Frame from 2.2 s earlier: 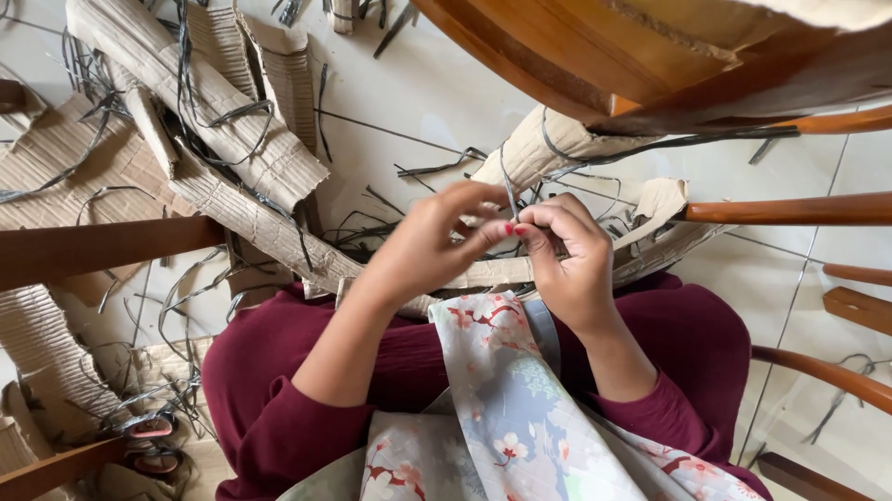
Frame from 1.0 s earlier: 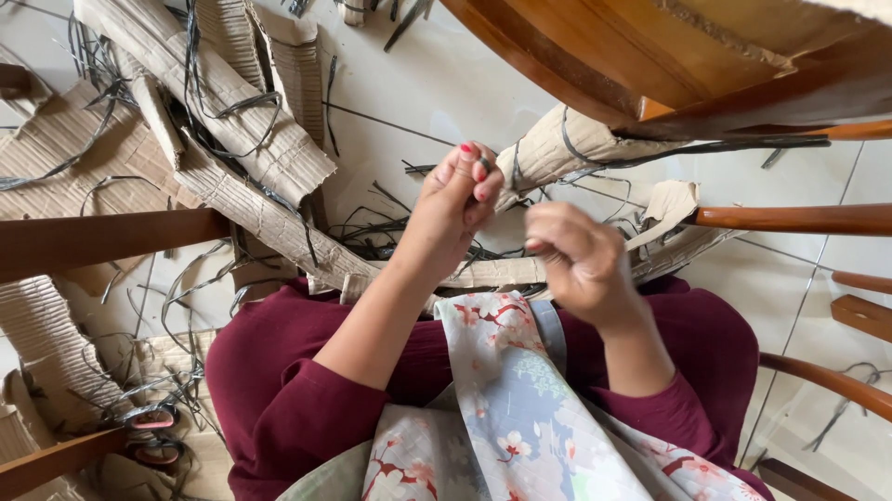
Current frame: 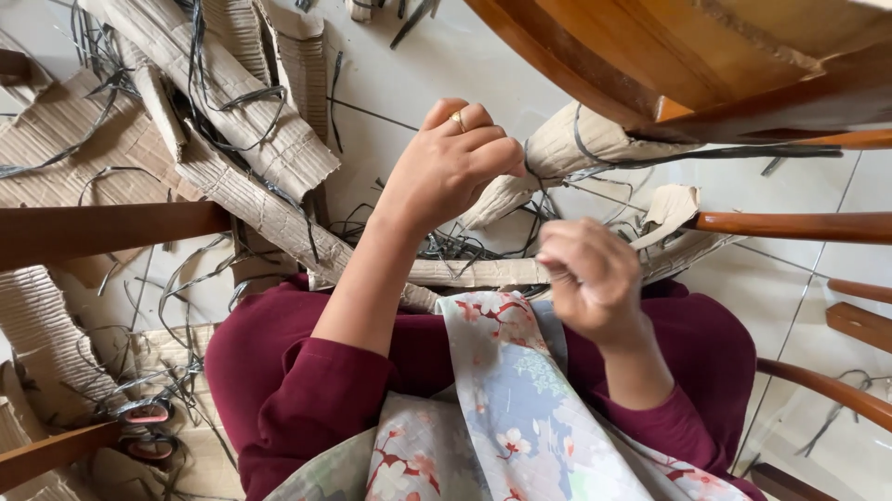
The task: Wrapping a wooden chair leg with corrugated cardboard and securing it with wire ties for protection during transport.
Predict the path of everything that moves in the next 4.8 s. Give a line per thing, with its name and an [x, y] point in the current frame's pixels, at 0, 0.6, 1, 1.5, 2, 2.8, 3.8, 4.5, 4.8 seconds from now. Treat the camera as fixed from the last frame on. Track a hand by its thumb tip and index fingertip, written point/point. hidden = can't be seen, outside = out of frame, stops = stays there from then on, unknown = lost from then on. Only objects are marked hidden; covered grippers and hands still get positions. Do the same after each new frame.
grey plastic tie string: [538, 184] [538, 192] [529, 189] [535, 200] [534, 206] [525, 190] [523, 176] stops
left hand: [529, 167]/[504, 164] [532, 185]/[519, 177] [524, 185]/[509, 189] [536, 195]/[545, 197] [532, 193]/[544, 196] [530, 179]/[531, 179] [514, 177]/[514, 127] [508, 179]/[490, 124] [501, 166]/[476, 124]
right hand: [541, 250]/[539, 263] [516, 259]/[517, 267] [510, 261]/[513, 267] [517, 260]/[515, 269] [520, 261]/[518, 267] [524, 206]/[528, 206] [534, 189]/[530, 193] [536, 183]/[538, 182] [548, 192]/[547, 194]

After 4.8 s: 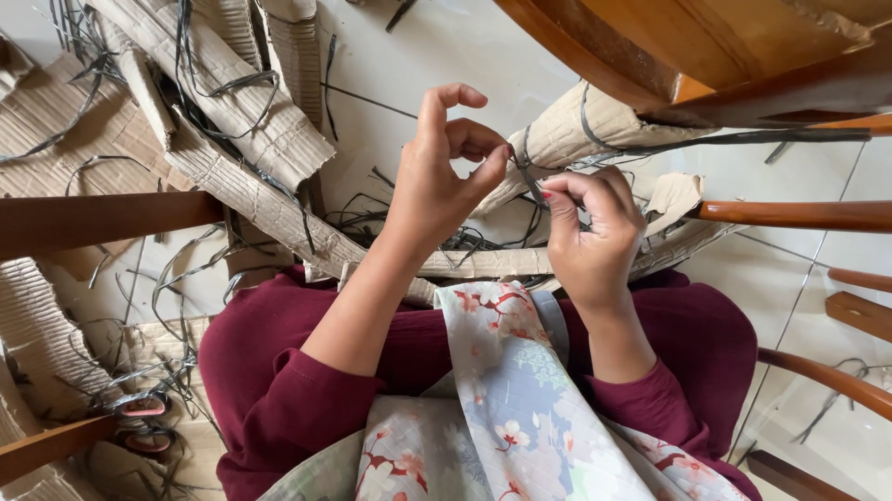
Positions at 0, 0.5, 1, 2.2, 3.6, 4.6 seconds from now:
dark plastic tie string: hidden hidden hidden [486, 206] [487, 154] [543, 203]
left hand: [505, 155]/[479, 111] [510, 132]/[477, 115] [449, 230]/[444, 188] [426, 204]/[438, 220] [477, 165]/[472, 159] [530, 208]/[543, 209]
right hand: [554, 182]/[552, 184] [579, 186]/[574, 190] [547, 248]/[546, 234] [549, 212]/[532, 214] [571, 173]/[568, 182] [558, 206]/[546, 215]

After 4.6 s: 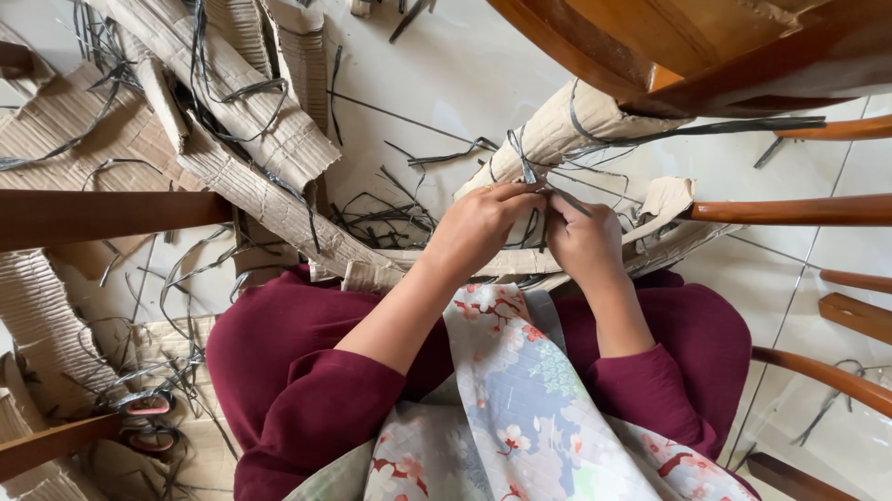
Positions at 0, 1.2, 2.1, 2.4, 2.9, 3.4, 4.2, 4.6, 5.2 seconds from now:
dark plastic tie string: [541, 202] [530, 206] [511, 202] [499, 193] [498, 200] [475, 187] [499, 191] [489, 184] [491, 184]
left hand: [528, 206]/[540, 208] [516, 206]/[520, 205] [500, 192]/[508, 185] [477, 188]/[479, 175] [471, 198]/[486, 199] [437, 127]/[456, 134] [491, 196]/[481, 190] [478, 158]/[486, 172] [491, 165]/[491, 173]
right hand: [556, 205]/[544, 215] [543, 193]/[537, 186] [508, 204]/[507, 208] [514, 215]/[512, 216] [512, 212]/[513, 212] [473, 231]/[470, 233] [518, 219]/[515, 229] [477, 234]/[473, 240] [480, 229]/[480, 237]

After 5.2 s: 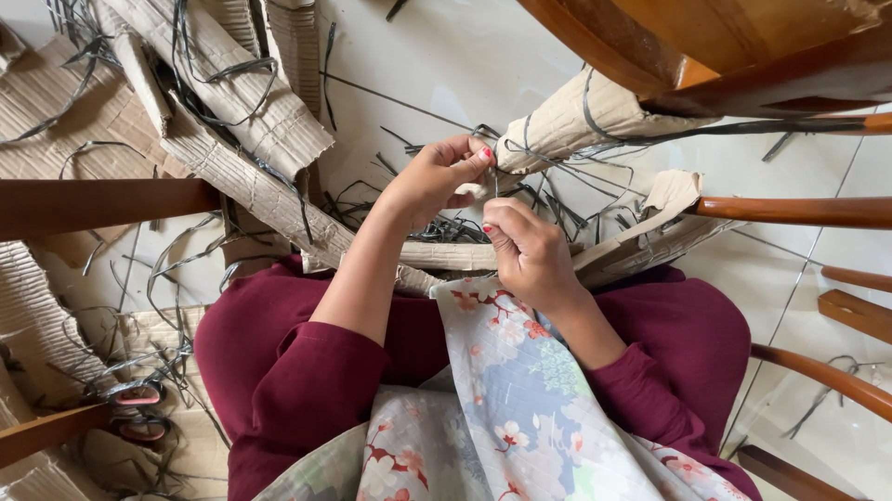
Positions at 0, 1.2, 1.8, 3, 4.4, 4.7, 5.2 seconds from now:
left hand: [495, 153]/[495, 161] [491, 181]/[492, 162] [482, 175]/[487, 168] [479, 180]/[476, 182] [494, 141]/[494, 136] [481, 170]/[472, 136] [461, 270]/[458, 240]
right hand: [482, 222]/[482, 230] [491, 179]/[500, 177] [485, 176]/[494, 168] [490, 176]/[492, 171] [516, 235]/[509, 243] [528, 255]/[525, 255] [547, 180]/[550, 169]

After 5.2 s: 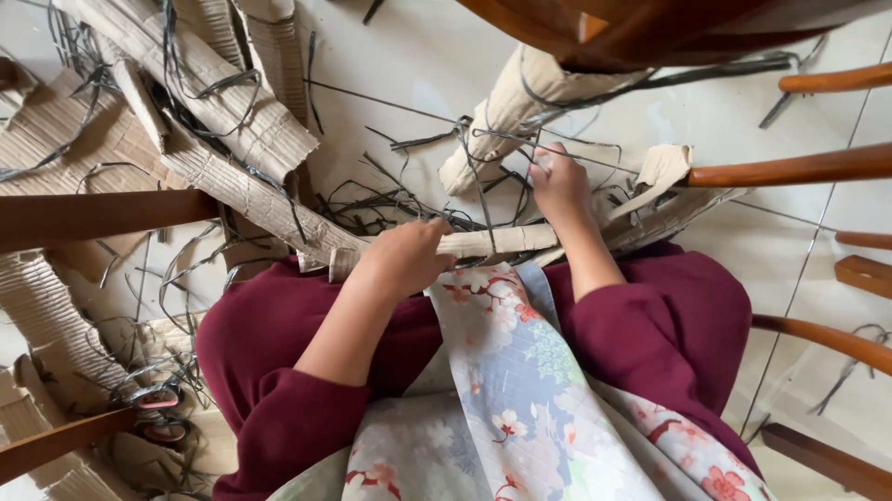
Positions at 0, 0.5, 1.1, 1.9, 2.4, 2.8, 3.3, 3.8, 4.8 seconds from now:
dark plastic tie string: hidden [551, 148] [533, 146] [495, 191] [495, 202] [485, 214] [501, 195] [510, 199] [509, 191]
left hand: [450, 261]/[446, 233] [426, 203]/[429, 184] [439, 157]/[451, 137] [485, 187]/[482, 187] [497, 187]/[487, 191] [500, 191]/[495, 186] [498, 193]/[491, 190] [492, 195]/[485, 196] [501, 196]/[498, 201]
right hand: [533, 168]/[537, 157] [553, 140]/[552, 145] [534, 148]/[533, 159] [506, 196]/[503, 193] [496, 215]/[492, 212] [500, 217]/[490, 229] [502, 182]/[501, 195] [495, 194]/[502, 194] [496, 183]/[498, 178]

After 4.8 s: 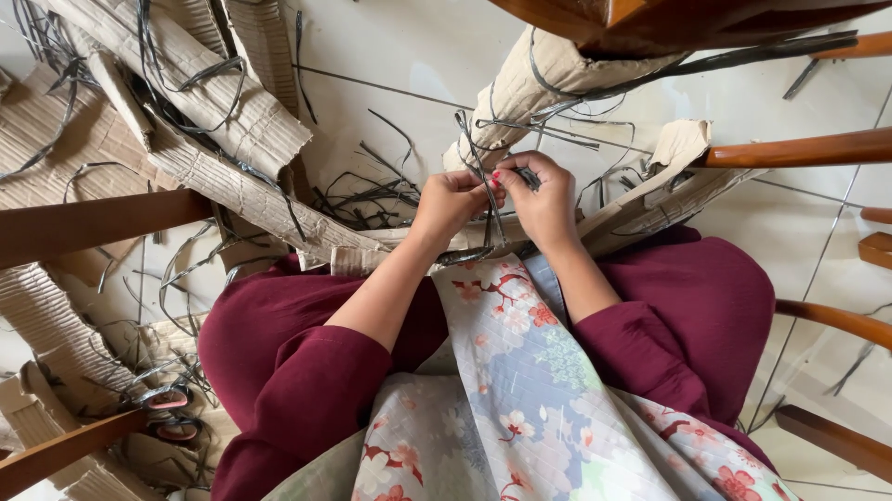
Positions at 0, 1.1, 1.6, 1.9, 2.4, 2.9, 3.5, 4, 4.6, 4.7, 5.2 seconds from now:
dark plastic tie string: [510, 177] [502, 178] [506, 181] [502, 175] [488, 174] [507, 158] [511, 173] stops
left hand: [502, 182]/[498, 187] [493, 189]/[499, 194] [498, 189]/[502, 192] [484, 186]/[490, 187] [458, 169]/[472, 171] [483, 189]/[487, 197] [492, 183]/[498, 176] [487, 180]/[491, 183] [488, 176]/[488, 179] [484, 178]/[489, 177] [478, 177]/[491, 170]
right hand: [496, 169]/[498, 164] [505, 161]/[498, 172] [527, 164]/[516, 178] [540, 160]/[531, 175] [506, 151]/[505, 156] [505, 155]/[503, 156] [521, 188]/[523, 202] [519, 173]/[520, 155] [498, 176]/[504, 164] [495, 175]/[504, 160] [498, 173]/[505, 168]

